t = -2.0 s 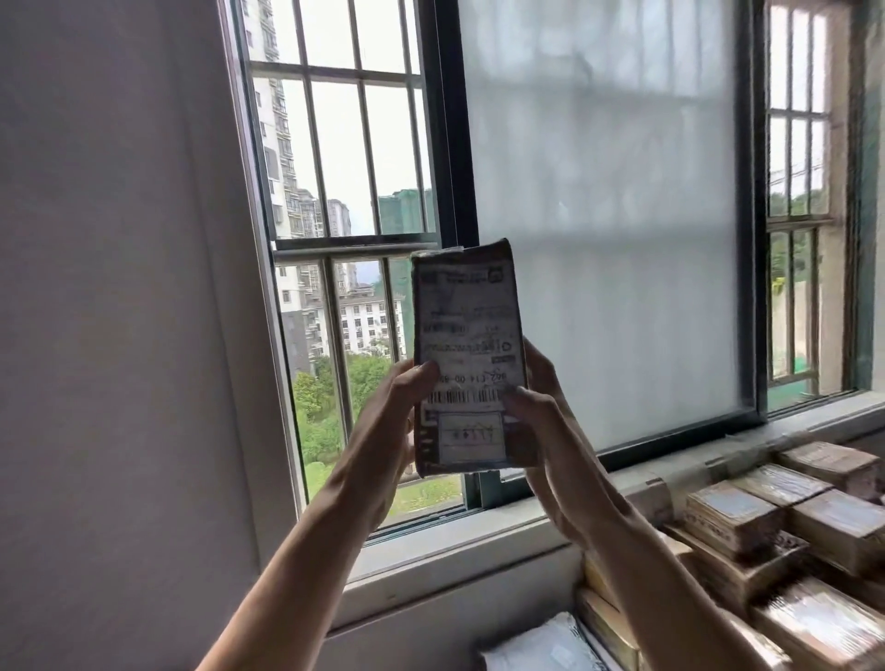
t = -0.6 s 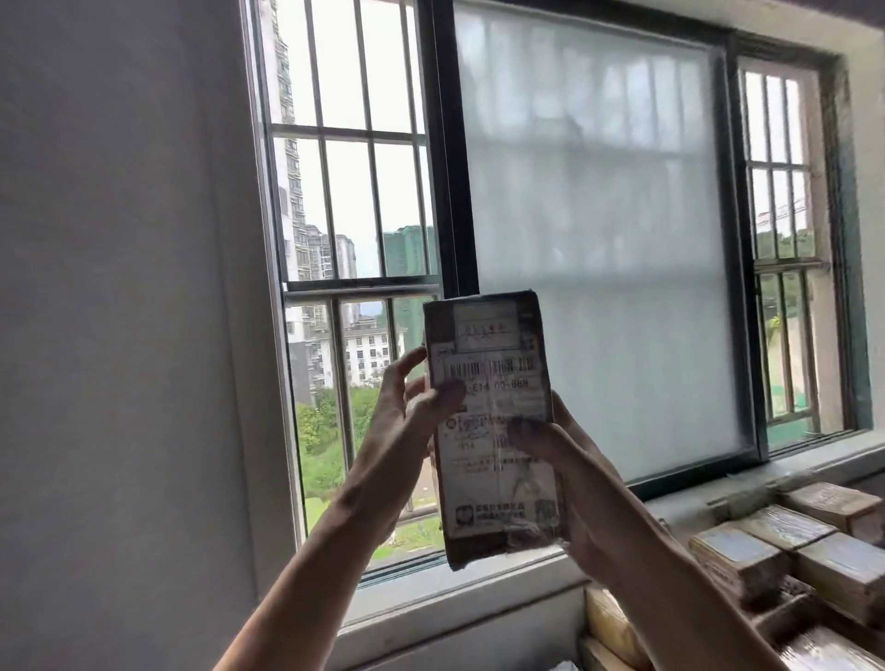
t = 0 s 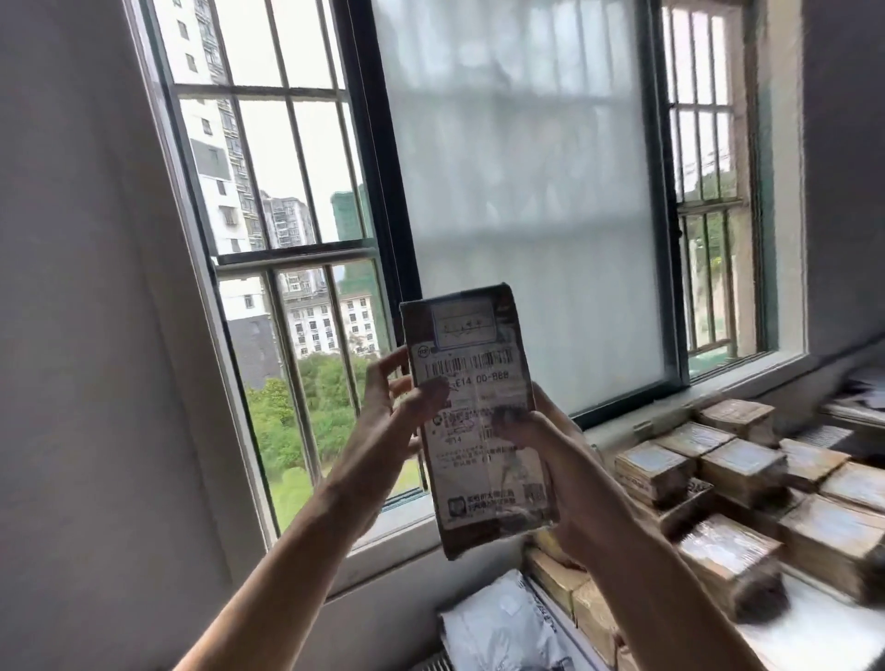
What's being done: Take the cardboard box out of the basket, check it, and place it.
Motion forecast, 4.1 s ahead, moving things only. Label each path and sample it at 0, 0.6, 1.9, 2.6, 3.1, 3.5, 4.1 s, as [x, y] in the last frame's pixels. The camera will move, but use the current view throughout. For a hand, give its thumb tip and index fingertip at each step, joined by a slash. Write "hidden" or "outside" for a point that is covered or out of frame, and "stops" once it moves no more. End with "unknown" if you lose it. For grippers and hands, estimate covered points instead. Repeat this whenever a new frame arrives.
long cardboard box with large shipping label: [477, 419] outside outside [743, 521] [716, 522] [714, 524] [726, 517]
left hand: [447, 396]/[422, 355] outside outside/[839, 556] [767, 541]/[720, 513] [742, 544]/[687, 501] [742, 546]/[686, 502] [753, 559]/[691, 522]
right hand: [492, 422]/[478, 367] outside outside [770, 512]/[767, 523] [747, 518]/[745, 520] [745, 518]/[744, 521] [759, 517]/[779, 530]

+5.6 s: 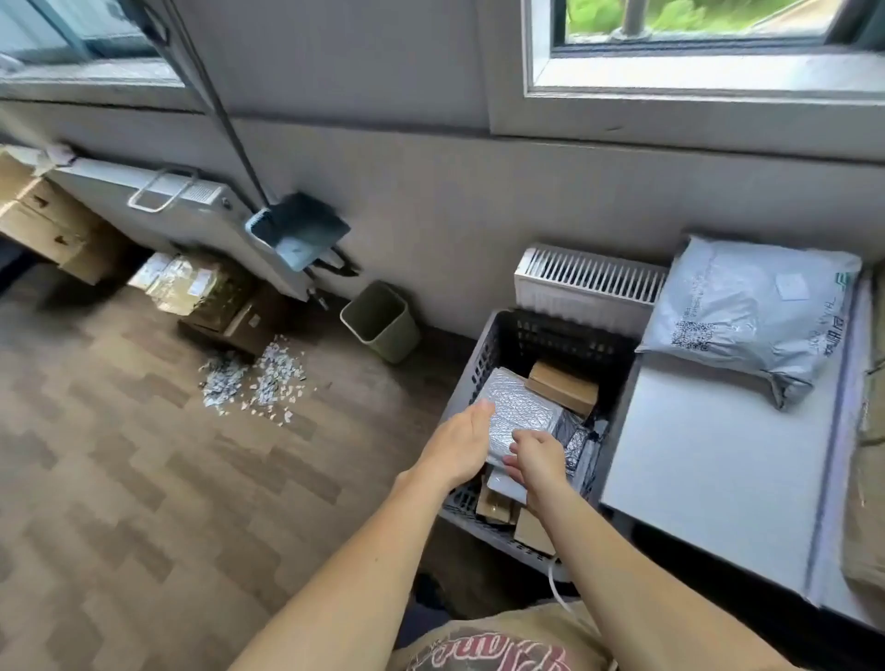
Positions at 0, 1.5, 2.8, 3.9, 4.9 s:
flat square cardboard box: [563, 386] [549, 366] [705, 43] hidden outside
left hand: [483, 403]/[494, 409] [535, 372]/[526, 381] outside/[652, 3] unknown
right hand: [515, 437]/[510, 438] [512, 435]/[518, 435] [545, 163]/[700, 92] unknown

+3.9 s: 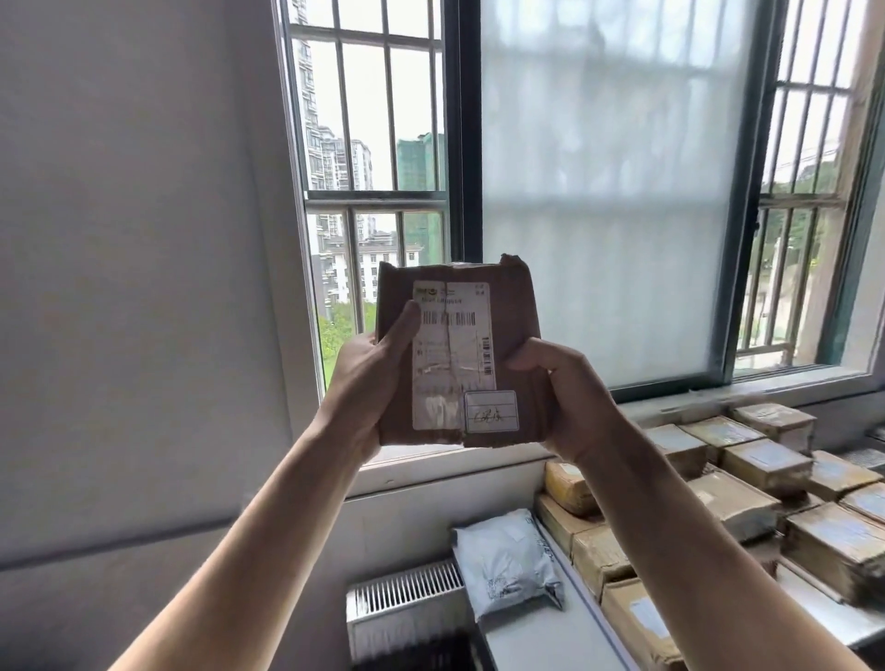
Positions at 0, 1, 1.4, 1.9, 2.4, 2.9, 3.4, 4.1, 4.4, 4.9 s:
flat square cardboard box: [458, 353] [571, 522] [700, 527] [719, 520] [735, 485] [718, 469] [723, 476] [725, 477] [725, 477] hidden
left hand: [424, 307]/[436, 324] [580, 508]/[561, 503] [716, 510]/[694, 509] [729, 504]/[711, 507] [723, 456]/[708, 469] [705, 467]/[695, 470] [722, 478]/[700, 472] [687, 497]/[661, 500] [629, 598]/[602, 601] outside
right hand: [502, 366]/[473, 348] [607, 530]/[583, 522] [746, 535]/[709, 529] [765, 505]/[754, 514] [760, 465]/[760, 459] [754, 466]/[750, 464] [761, 472]/[755, 463] [718, 496]/[708, 487] [662, 594]/[651, 583] outside

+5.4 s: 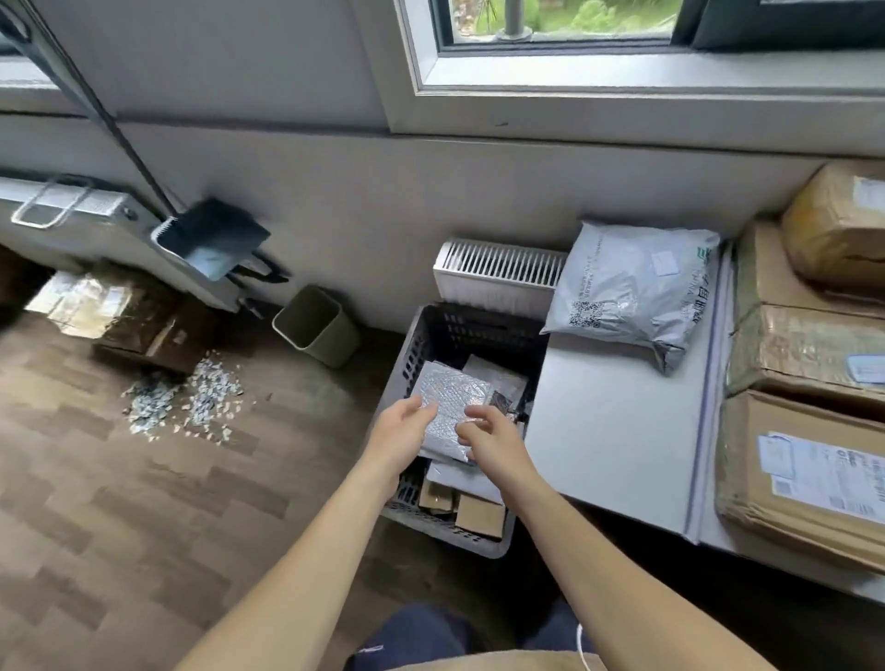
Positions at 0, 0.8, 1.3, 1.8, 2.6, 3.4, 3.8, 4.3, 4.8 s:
small taped oblong cardboard box: hidden [424, 378] [424, 378] [424, 378] [430, 374] [399, 401] [369, 283] outside outside
silver bubble mailer: [449, 401] [449, 401] [473, 389] [478, 385] stops
left hand: [435, 403]/[421, 397] [425, 459]/[424, 463] [452, 412]/[454, 417] [430, 404]/[426, 418] [449, 382]/[442, 393] [415, 426]/[419, 430] [402, 330]/[414, 327] outside outside
right hand: [459, 426]/[461, 410] [440, 480]/[450, 478] [431, 475]/[430, 471] [435, 461]/[433, 456] [437, 478]/[434, 474] [432, 434]/[449, 434] [411, 306]/[424, 280] outside outside

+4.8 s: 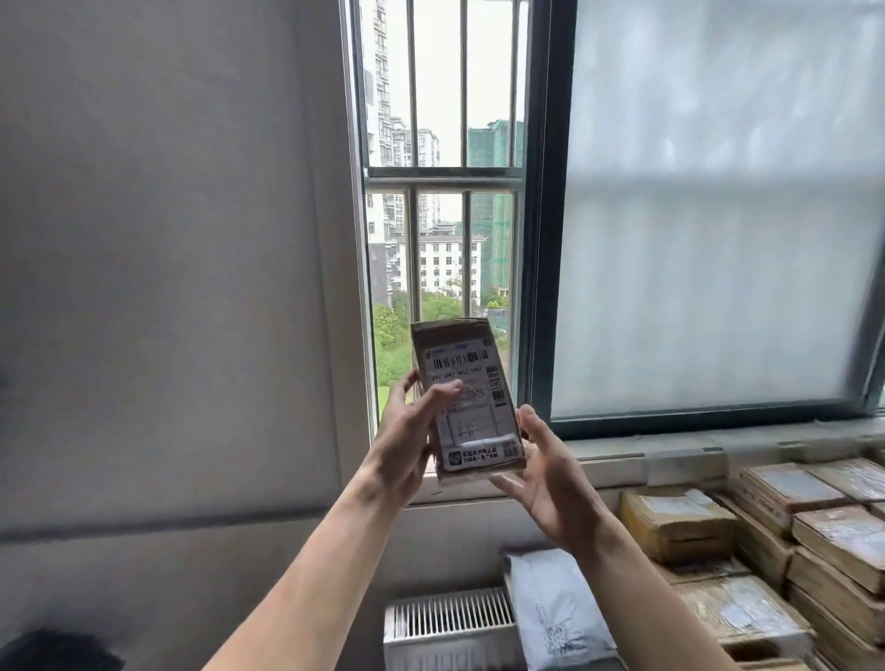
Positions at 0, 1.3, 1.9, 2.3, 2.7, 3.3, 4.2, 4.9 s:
small taped oblong cardboard box: [467, 398] [451, 411] [594, 629] outside outside [746, 601] [705, 560] [705, 560]
left hand: [469, 390]/[442, 372] [413, 392]/[415, 380] [580, 668]/[579, 661] outside outside [756, 641]/[694, 590] [730, 592]/[666, 551] outside
right hand: [517, 400]/[487, 404] [466, 440]/[480, 384] [605, 662]/[616, 620] outside outside [809, 617]/[813, 592] [775, 588]/[777, 578] outside

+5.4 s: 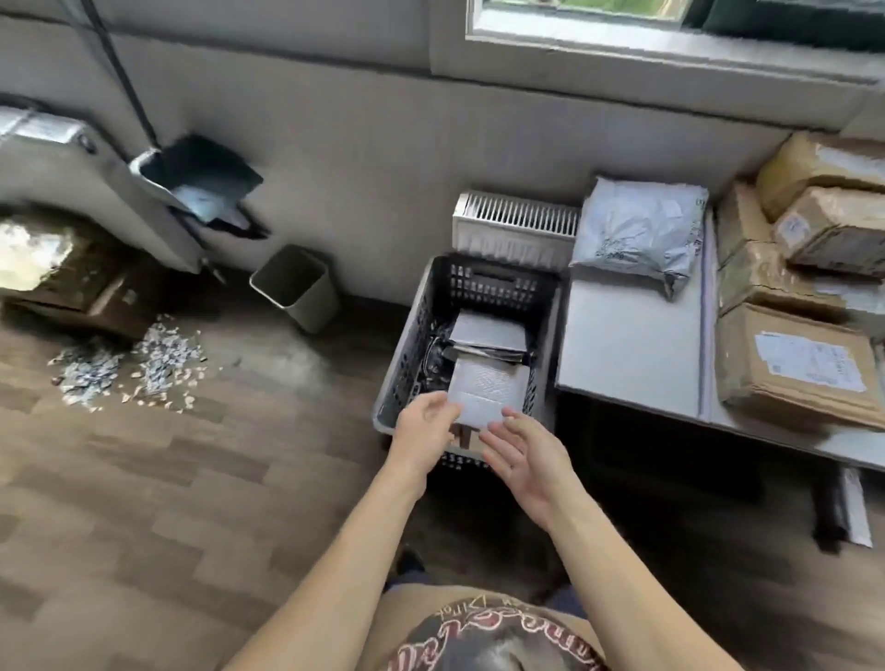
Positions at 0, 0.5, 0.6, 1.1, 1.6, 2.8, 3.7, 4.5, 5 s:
small thin cardboard box with yellow tape: hidden [440, 421] [440, 421] [440, 421] [440, 420] [451, 343] [451, 277] [356, 295] [363, 335]
left hand: [457, 410]/[450, 401] [395, 394]/[402, 396] [390, 390]/[396, 392] [433, 400]/[437, 403] [435, 399]/[427, 416] [448, 335]/[441, 335] [427, 259]/[448, 276] [356, 277]/[365, 267] [341, 319]/[359, 277]
right hand: [502, 425]/[497, 415] [465, 401]/[453, 402] [455, 389]/[444, 390] [478, 408]/[473, 403] [437, 426]/[447, 426] [457, 355]/[465, 343] [448, 309]/[452, 280] [363, 309]/[351, 308] [361, 351]/[381, 329]

